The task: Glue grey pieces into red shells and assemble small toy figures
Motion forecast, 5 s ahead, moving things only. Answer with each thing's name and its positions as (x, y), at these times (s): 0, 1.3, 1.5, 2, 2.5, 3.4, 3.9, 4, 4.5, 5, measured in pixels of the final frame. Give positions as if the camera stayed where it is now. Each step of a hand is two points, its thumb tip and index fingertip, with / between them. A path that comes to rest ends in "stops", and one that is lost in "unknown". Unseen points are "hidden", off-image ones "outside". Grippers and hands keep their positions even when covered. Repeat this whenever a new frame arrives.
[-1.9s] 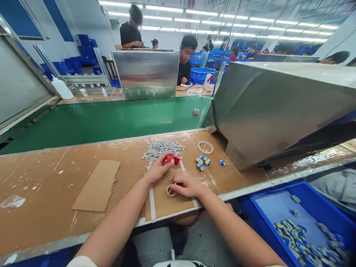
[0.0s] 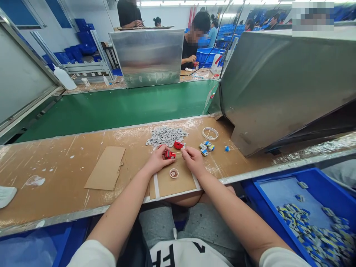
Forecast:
cotton swab: (177, 153) (176, 154) (177, 153) (176, 169) (178, 165) (176, 154) (178, 153) (179, 153) (176, 153) (180, 160)
right hand: (181, 150)/(186, 159) (180, 151)/(185, 160) (182, 151)/(187, 160) (174, 166)/(186, 170) (179, 160)/(189, 166) (180, 152)/(185, 161) (183, 150)/(191, 159) (183, 150)/(190, 159) (180, 152)/(183, 160) (184, 154)/(190, 163)

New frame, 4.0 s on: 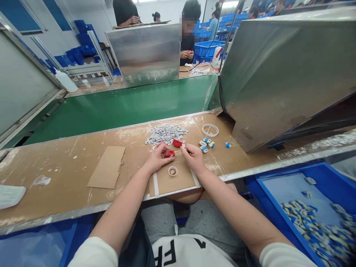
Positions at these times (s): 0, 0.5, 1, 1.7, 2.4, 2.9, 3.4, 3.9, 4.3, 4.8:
red toy shell: (168, 154) (168, 154) (167, 151) (160, 144) (153, 144) (154, 143) (158, 148) (162, 152) (162, 153) (159, 150)
cotton swab: (177, 151) (174, 151) (177, 158) (175, 165) (174, 169) (176, 168) (176, 170) (169, 152) (169, 153) (177, 168)
left hand: (174, 159)/(168, 152) (174, 160)/(168, 153) (174, 156)/(168, 149) (162, 145)/(160, 135) (149, 145)/(158, 140) (151, 143)/(160, 140) (156, 136)/(163, 152) (162, 141)/(161, 157) (163, 141)/(162, 156) (159, 136)/(161, 155)
right hand: (181, 147)/(189, 156) (178, 150)/(182, 157) (181, 152)/(189, 161) (177, 151)/(181, 158) (172, 168)/(183, 170) (175, 167)/(186, 169) (178, 165)/(190, 170) (172, 153)/(175, 160) (172, 153)/(177, 161) (176, 163)/(182, 164)

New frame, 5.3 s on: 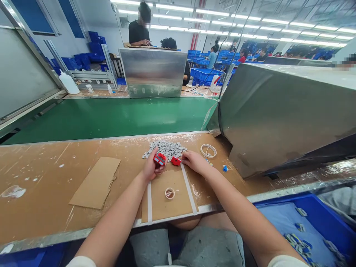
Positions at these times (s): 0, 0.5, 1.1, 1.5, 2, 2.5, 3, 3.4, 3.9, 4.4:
small grey piece: hidden (169, 167) (168, 162) (168, 162) (168, 162) (167, 162) (165, 160) (165, 160) (165, 162) (166, 165)
left hand: (158, 145)/(164, 164) (153, 148)/(165, 165) (161, 151)/(168, 162) (161, 153)/(168, 162) (162, 153)/(168, 163) (160, 154)/(167, 162) (159, 151)/(166, 162) (160, 151)/(166, 162) (159, 151)/(165, 165) (163, 155)/(167, 167)
right hand: (183, 161)/(183, 162) (174, 170)/(168, 168) (171, 161)/(169, 163) (171, 162)/(170, 163) (171, 161)/(170, 163) (170, 161)/(170, 164) (170, 162)/(167, 161) (169, 160)/(171, 162) (169, 164)/(171, 168) (169, 165)/(171, 171)

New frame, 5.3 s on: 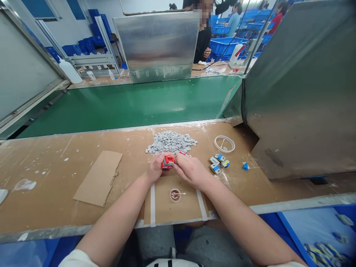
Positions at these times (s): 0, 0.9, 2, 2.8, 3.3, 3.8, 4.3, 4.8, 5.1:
red toy shell: (168, 162) (176, 157) (171, 157) (172, 154) (171, 156) (173, 156) (173, 155) (174, 159) (174, 158)
left hand: (164, 152)/(170, 165) (167, 151)/(172, 149) (169, 161)/(174, 149) (168, 159)/(171, 150) (169, 161)/(174, 155) (169, 160)/(174, 154) (171, 159)/(173, 153) (170, 163)/(174, 159) (171, 161)/(173, 158)
right hand: (173, 164)/(177, 169) (173, 163)/(171, 150) (174, 166)/(168, 149) (173, 160)/(168, 148) (174, 161)/(167, 152) (174, 161)/(168, 152) (175, 160)/(168, 151) (175, 164)/(170, 156) (175, 162)/(170, 154)

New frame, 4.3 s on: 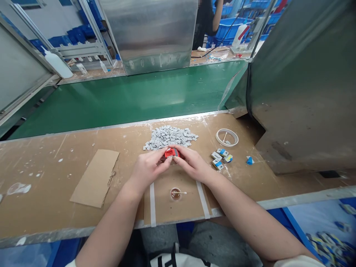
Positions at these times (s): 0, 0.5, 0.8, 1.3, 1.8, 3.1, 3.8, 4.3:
red toy shell: (171, 153) (173, 157) (173, 156) (175, 155) (172, 151) (175, 161) (166, 159) (167, 158)
blue and yellow toy head: (216, 156) (216, 156) (216, 156) (216, 156) (216, 156) (201, 165) (203, 172) (203, 172)
left hand: (169, 157)/(172, 150) (169, 161)/(173, 156) (170, 159)/(172, 155) (169, 161)/(172, 152) (174, 155)/(172, 147) (176, 174)/(178, 155) (165, 144)/(179, 152) (166, 142)/(178, 153)
right hand: (174, 158)/(167, 149) (174, 162)/(168, 153) (174, 160)/(168, 152) (176, 162)/(170, 149) (178, 153)/(174, 136) (198, 167)/(195, 163) (178, 190)/(190, 199) (175, 187)/(188, 195)

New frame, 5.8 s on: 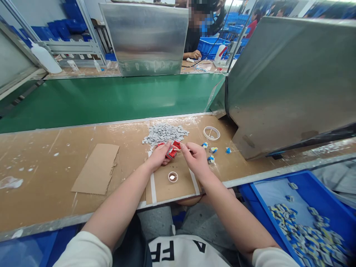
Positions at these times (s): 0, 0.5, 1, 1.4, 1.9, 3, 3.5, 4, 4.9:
red toy shell: (171, 152) (170, 152) (167, 149) (167, 149) (166, 147) (160, 142) (161, 145) (161, 142) (169, 160)
cotton swab: (176, 149) (175, 153) (174, 168) (175, 177) stops
blue and yellow toy head: (211, 159) (211, 159) (211, 159) (211, 159) (211, 159) (172, 135) (166, 142) (165, 137) (168, 151)
left hand: (174, 139)/(177, 151) (173, 139)/(175, 151) (169, 136)/(175, 147) (169, 136)/(175, 147) (167, 134)/(173, 144) (153, 131)/(162, 139) (155, 133)/(162, 142) (156, 135)/(163, 140) (174, 164)/(158, 158)
right hand: (181, 145)/(192, 157) (180, 150)/(191, 162) (173, 167)/(182, 175) (173, 176)/(185, 181) (207, 161)/(209, 156) (172, 142)/(171, 132) (165, 150)/(163, 140) (166, 144)/(161, 133) (165, 163)/(175, 157)

